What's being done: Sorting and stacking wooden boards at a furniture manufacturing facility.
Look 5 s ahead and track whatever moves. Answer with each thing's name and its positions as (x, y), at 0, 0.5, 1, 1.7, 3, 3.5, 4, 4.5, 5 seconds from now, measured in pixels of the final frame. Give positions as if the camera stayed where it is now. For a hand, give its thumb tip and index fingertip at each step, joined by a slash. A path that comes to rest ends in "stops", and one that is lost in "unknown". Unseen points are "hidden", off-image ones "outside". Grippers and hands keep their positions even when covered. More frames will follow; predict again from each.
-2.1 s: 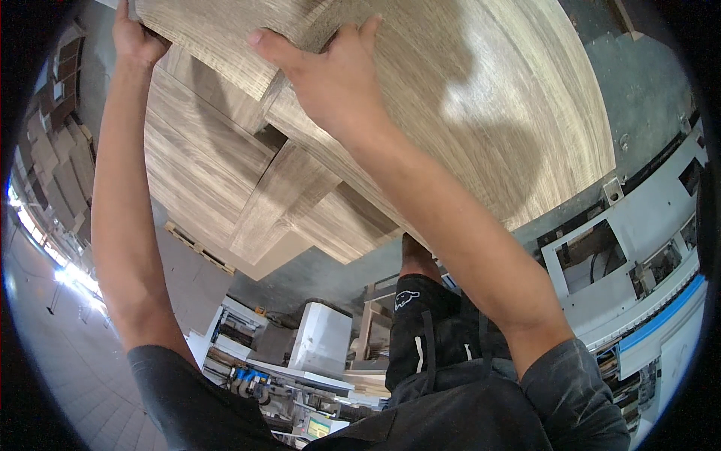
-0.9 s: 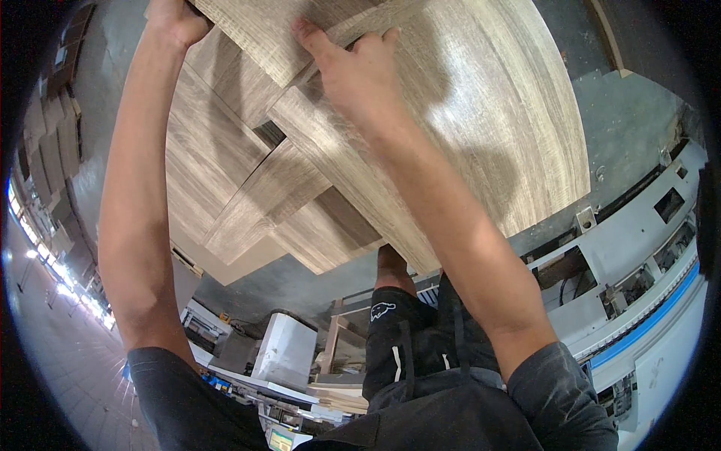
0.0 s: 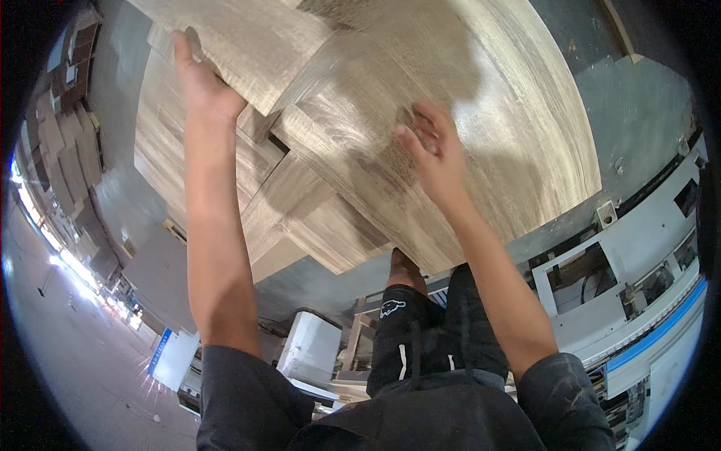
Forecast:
bundle of narrow oak-look boards: (242, 39) (233, 30) (233, 21) (233, 21) (233, 21) (233, 21) hidden hidden hidden
bundle of narrow oak-look boards: hidden hidden hidden (464, 414) (479, 414) (495, 402) (449, 402) (431, 417) (429, 418)
left hand: (180, 28)/(223, 18) (200, 62)/(257, 55) (205, 64)/(263, 56) (430, 346)/(428, 333) (469, 384)/(479, 375) (476, 389)/(481, 373) (428, 396)/(430, 389) (456, 402)/(461, 397) (458, 399)/(463, 394)
right hand: (396, 128)/(418, 104) (457, 168)/(461, 150) (480, 253)/(484, 236) (452, 378)/(456, 373) (471, 387)/(472, 393) (478, 389)/(487, 376) (423, 392)/(432, 396) stops

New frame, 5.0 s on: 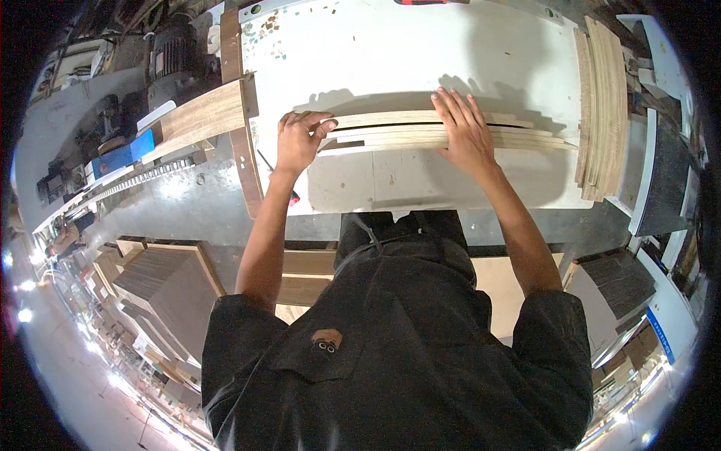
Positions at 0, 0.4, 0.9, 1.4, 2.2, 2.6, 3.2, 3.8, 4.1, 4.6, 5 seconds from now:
bundle of narrow oak-look boards: (417, 131) (413, 131) (419, 131) (425, 131) (472, 145) (507, 153) (562, 174) (470, 163) (455, 162) (400, 169) (420, 179)
single oak-look board: (197, 120) (205, 113) (226, 115) (233, 102) stops
left hand: (336, 124)/(329, 116) (231, 89)/(217, 78) (297, 103)/(286, 81) (359, 124)/(352, 115) (394, 155)/(386, 118) (443, 146)/(444, 117) (494, 194)/(486, 150) (431, 188)/(420, 158) (427, 184)/(416, 164) (412, 174)/(405, 162) (437, 189)/(423, 173)
right hand: (439, 143)/(434, 95) (441, 146)/(439, 96) (442, 146)/(440, 96) (441, 145)/(439, 95) (454, 153)/(456, 114) (515, 153)/(540, 127) (503, 179)/(506, 156) (461, 206)/(490, 129) (457, 207)/(485, 135) (431, 192)/(456, 130) (445, 190)/(475, 136)

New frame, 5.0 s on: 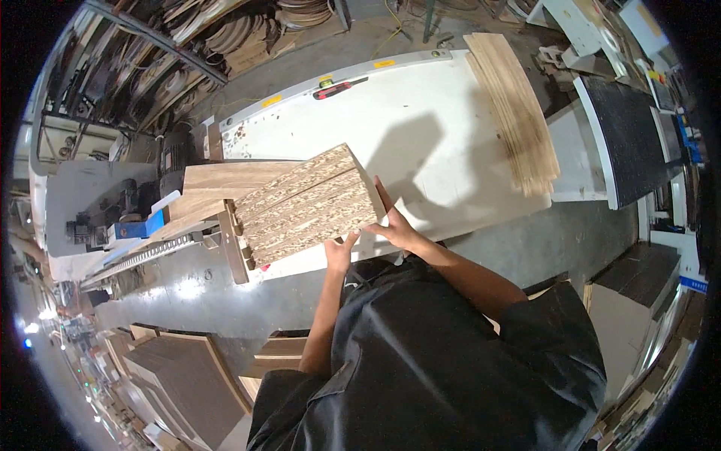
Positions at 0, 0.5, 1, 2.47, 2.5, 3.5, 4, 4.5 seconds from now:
bundle of narrow oak-look boards: (310, 209) (343, 196) (355, 202) (294, 202) (295, 201) (288, 214) (297, 218) (292, 210)
red and black utility knife: (264, 267) (264, 267) (264, 267) (227, 234) (226, 235) (198, 253) (254, 261) (250, 254)
left hand: (358, 230)/(349, 222) (357, 229)/(346, 214) (362, 228)/(341, 202) (202, 193)/(229, 183) (202, 195)/(228, 185) (186, 247)/(192, 224) (263, 287)/(238, 246) (255, 283)/(237, 245)
right hand: (363, 227)/(378, 179) (375, 225)/(377, 183) (308, 293)/(257, 164) (281, 203)/(273, 179) (279, 197)/(274, 179) (291, 228)/(265, 167) (290, 220)/(268, 166) (290, 218)/(269, 164)

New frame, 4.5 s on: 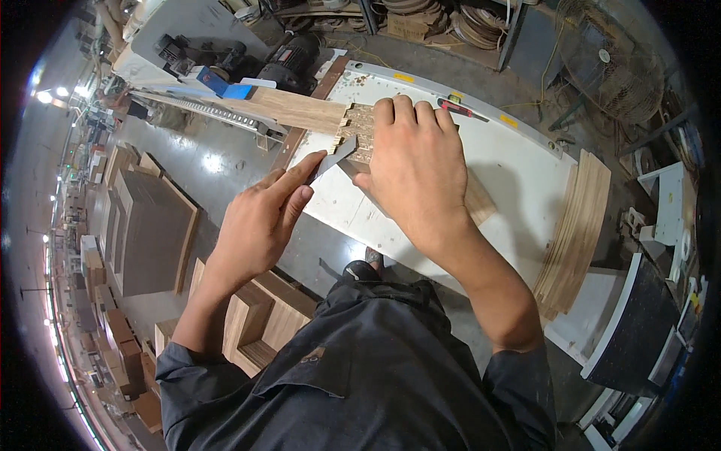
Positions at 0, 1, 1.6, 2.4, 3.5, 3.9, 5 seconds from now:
bundle of narrow oak-look boards: (377, 163) (372, 158) (373, 159) (430, 198) (273, 322) (259, 348) (205, 345)
red and black utility knife: (321, 167) (334, 126) (352, 160) (345, 180) (345, 180) (345, 180) hidden
left hand: (310, 188)/(319, 152) (317, 142)/(327, 116) (351, 164)/(345, 160) (399, 226)/(406, 199) (266, 379)/(261, 373) (276, 404)/(276, 403) (198, 373)/(200, 377)
right hand: (370, 168)/(390, 119) (373, 165)/(393, 115) (376, 164)/(397, 109) (407, 211)/(426, 133) (274, 234)/(284, 225) (232, 278)/(243, 269) (198, 310)/(214, 298)

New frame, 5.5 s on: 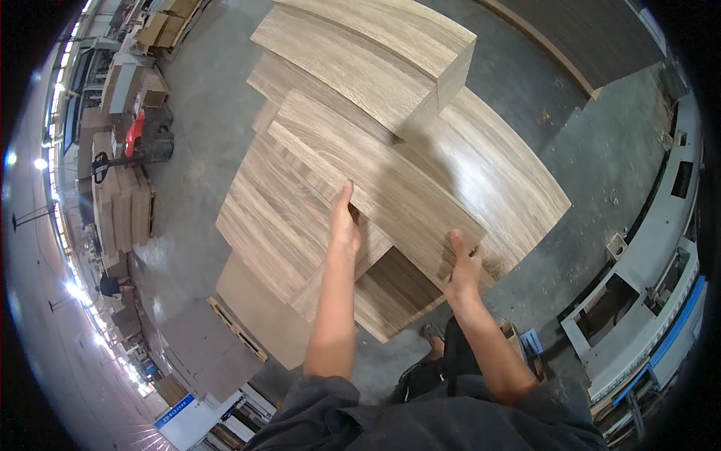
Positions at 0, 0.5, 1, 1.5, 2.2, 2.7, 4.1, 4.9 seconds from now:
bundle of narrow oak-look boards: (372, 186) (322, 124) (307, 116) (323, 118) (323, 118) (323, 118) (323, 118) (318, 96)
left hand: (345, 181)/(348, 186) (292, 117)/(298, 118) (272, 112)/(284, 112) (392, 321)/(385, 309) (314, 399)/(313, 394) (304, 397)/(302, 393) (200, 226)/(204, 214) (262, 51)/(274, 47)
right hand: (454, 230)/(462, 233) (370, 167)/(384, 161) (354, 160)/(382, 156) (419, 236)/(416, 232) (350, 354)/(356, 348) (350, 353)/(360, 343) (353, 290)/(365, 279) (419, 156)/(427, 156)

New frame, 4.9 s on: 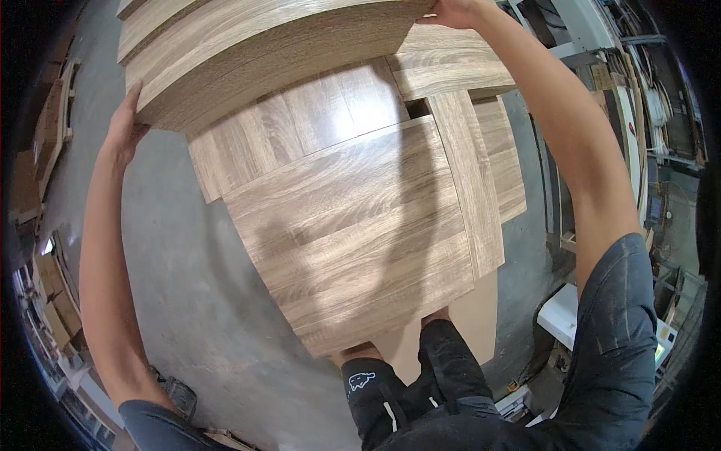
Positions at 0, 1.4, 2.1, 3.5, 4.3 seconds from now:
bundle of narrow oak-look boards: (259, 34) (253, 33) (239, 38) (262, 25) (268, 34)
left hand: (140, 77)/(144, 89) (128, 119)/(154, 117) (136, 122)/(149, 116) (118, 112)/(159, 89) (135, 99)/(173, 109)
right hand: outside (415, 15)/(400, 20) (415, 18)/(398, 22) outside/(403, 6) outside/(397, 19)

